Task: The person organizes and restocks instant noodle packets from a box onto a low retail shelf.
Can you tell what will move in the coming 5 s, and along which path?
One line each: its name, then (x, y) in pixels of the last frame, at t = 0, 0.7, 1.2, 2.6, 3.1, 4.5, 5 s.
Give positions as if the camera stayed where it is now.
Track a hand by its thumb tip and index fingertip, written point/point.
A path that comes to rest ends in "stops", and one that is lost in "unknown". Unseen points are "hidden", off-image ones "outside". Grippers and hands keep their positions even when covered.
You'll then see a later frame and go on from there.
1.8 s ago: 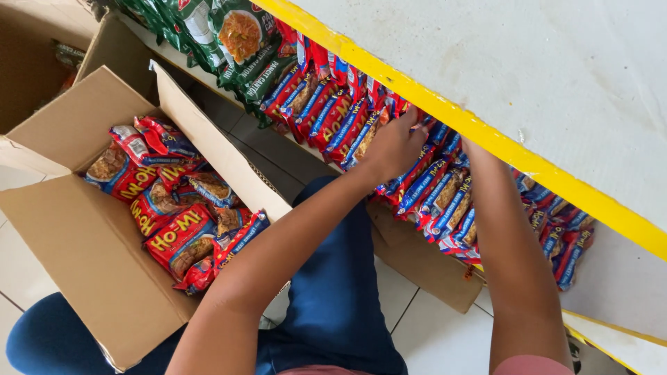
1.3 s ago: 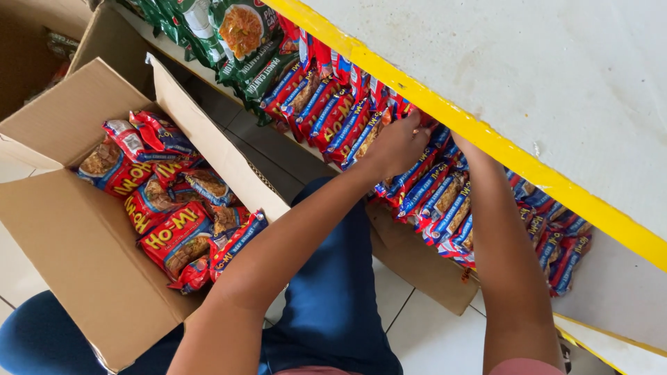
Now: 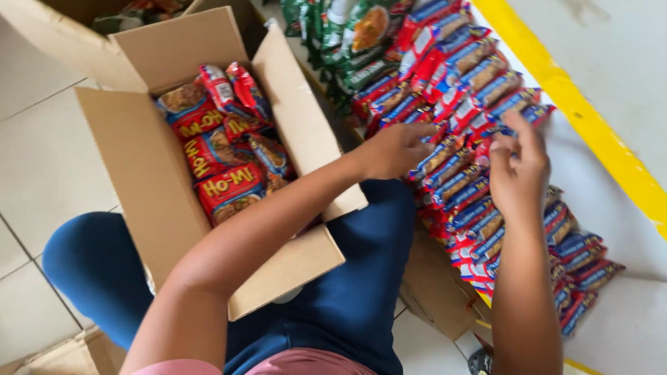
red and blue Ho-Mi noodle packet: hidden (279, 215) (278, 216) (303, 231) (337, 216) hidden hidden
left hand: (436, 148)/(438, 128) (259, 222)/(258, 229) (260, 233)/(271, 245) (278, 234)/(291, 245) (297, 229)/(313, 220) (536, 166)/(546, 146) (534, 167)/(528, 163)
right hand: (498, 143)/(510, 116) (296, 194)/(286, 184) (272, 188)/(281, 190) (326, 207)/(319, 196) (375, 212)/(369, 188) (563, 166)/(583, 160) (549, 180)/(567, 174)

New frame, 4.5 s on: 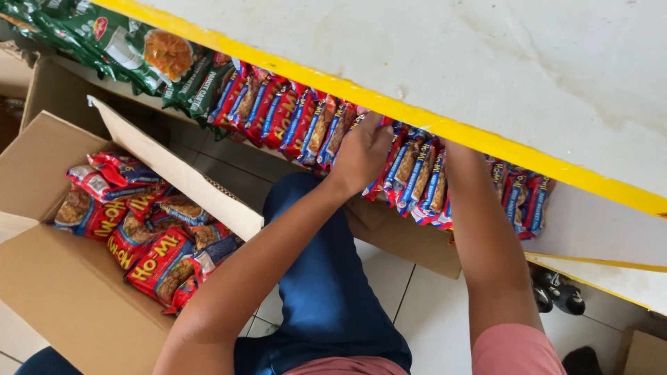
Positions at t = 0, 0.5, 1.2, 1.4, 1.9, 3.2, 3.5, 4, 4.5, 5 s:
red and blue Ho-Mi noodle packet: hidden hidden hidden hidden (386, 103) (407, 85) stops
red and blue Ho-Mi noodle packet: (216, 256) (216, 256) (216, 256) (216, 256) (216, 256) (235, 278) (245, 276) (254, 276) (248, 280) (207, 288)
left hand: (391, 126)/(392, 97) (397, 122)/(396, 117) (393, 123)/(388, 98) (389, 122)/(380, 96) (386, 127)/(367, 92) (196, 311)/(207, 290) (202, 316)/(209, 294) (198, 324)/(214, 304) (187, 333)/(208, 313) (131, 359)/(142, 325)
right hand: (451, 88)/(467, 71) (450, 107)/(465, 90) (415, 93)/(431, 72) (407, 87)/(422, 67) (409, 80)/(419, 64) (187, 270)/(182, 264) (202, 268)/(215, 264) (221, 270)/(232, 264) (207, 279)/(222, 269) (172, 284)/(185, 276)

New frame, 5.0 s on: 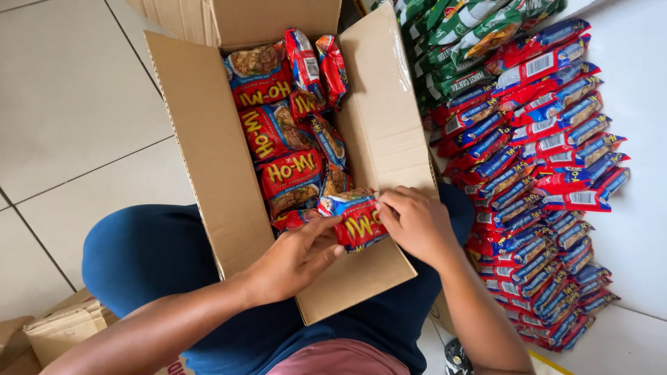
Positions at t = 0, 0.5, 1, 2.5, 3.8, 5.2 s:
red and blue Ho-Mi noodle packet: (353, 219) (377, 221) (460, 233) hidden (566, 223) (594, 230)
red and blue Ho-Mi noodle packet: (292, 181) (292, 181) (292, 181) (292, 181) (292, 181) (323, 178)
left hand: (339, 251)/(337, 221) (360, 253)/(363, 225) (438, 261)/(448, 231) (595, 248)/(608, 233) (584, 253)/(584, 224) (333, 175)/(328, 172)
right hand: (380, 208)/(383, 208) (400, 236)/(404, 223) (461, 252)/(496, 231) (586, 219)/(588, 213) (597, 223)/(593, 217) (353, 172)/(351, 160)

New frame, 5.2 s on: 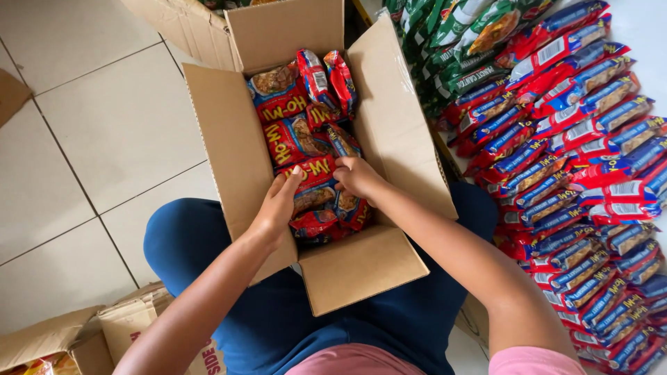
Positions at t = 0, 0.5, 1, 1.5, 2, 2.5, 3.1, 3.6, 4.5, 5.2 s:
red and blue Ho-Mi noodle packet: (311, 182) (314, 179) (312, 179) (317, 173) (356, 173) (497, 206) (642, 258) hidden hidden (640, 227)
left hand: (296, 170)/(303, 172) (292, 167)/(291, 170) (284, 170)/(300, 176) (287, 168)/(288, 171) (317, 173)/(325, 161) (501, 226)/(490, 198) outside/(650, 268) outside (658, 269)/(654, 238) (620, 238)/(609, 210)
right hand: (334, 173)/(336, 164) (338, 173)/(338, 160) (340, 175)/(334, 163) (350, 181)/(341, 164) (401, 189)/(398, 158) (533, 246)/(548, 217) outside outside outside/(664, 241) outside

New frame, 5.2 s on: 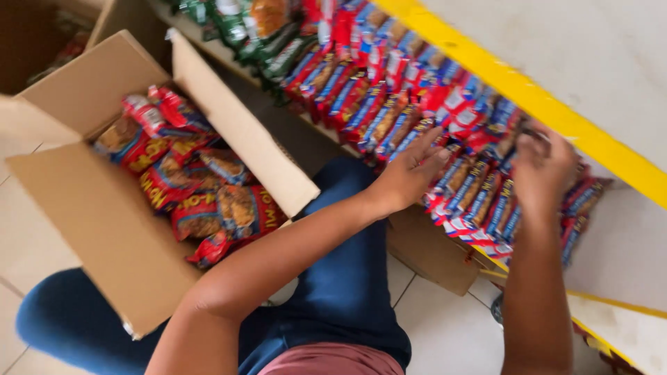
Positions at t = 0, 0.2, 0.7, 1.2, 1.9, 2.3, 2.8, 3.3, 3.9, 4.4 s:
red and blue Ho-Mi noodle packet: (167, 181) (167, 181) (167, 181) (185, 190) (185, 189) (186, 190) (180, 189) (251, 175) (465, 180) (532, 148)
left hand: (441, 153)/(435, 129) (358, 156)/(365, 137) (145, 154)/(155, 153) (167, 163)/(164, 164) (160, 167)/(158, 167) (149, 171)/(154, 173) (134, 164)/(143, 174) (181, 153)/(210, 157) (433, 180)/(443, 170) (527, 180)/(538, 149)
right hand: (524, 141)/(533, 125) (475, 148)/(486, 125) (214, 195)/(199, 178) (192, 203)/(195, 195) (204, 200)/(210, 192) (207, 202)/(212, 192) (215, 208)/(215, 191) (294, 207)/(291, 165) (488, 205)/(499, 170) (570, 133)/(567, 123)

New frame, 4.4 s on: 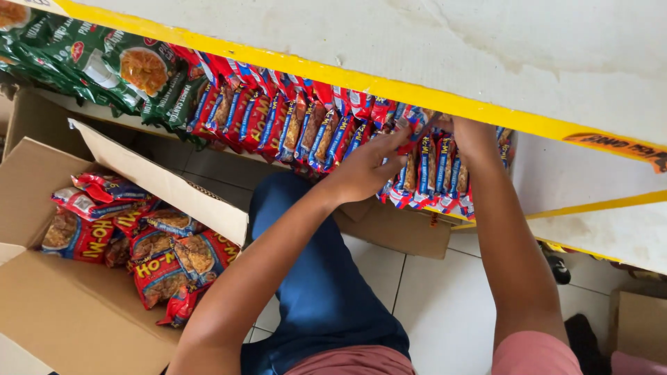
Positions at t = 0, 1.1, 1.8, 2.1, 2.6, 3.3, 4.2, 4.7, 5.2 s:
red and blue Ho-Mi noodle packet: (415, 125) hidden (418, 109) (409, 102) stops
red and blue Ho-Mi noodle packet: (82, 203) (82, 203) (82, 203) (82, 203) (82, 203) (85, 227) (81, 224) (117, 218) (116, 243)
left hand: (405, 162)/(408, 128) (426, 147)/(421, 109) (409, 157)/(399, 112) (357, 174)/(350, 140) (150, 226)/(155, 210) (21, 256)/(20, 241) (23, 259)/(21, 236) (24, 255)/(24, 240) (23, 270)/(25, 264)
right hand: (450, 97)/(447, 88) (442, 86)/(445, 79) (435, 75)/(439, 63) (441, 88)/(449, 67) (213, 213)/(196, 194) (145, 240)/(145, 225) (116, 252)/(118, 230) (119, 241)/(135, 225) (99, 269)/(105, 261)

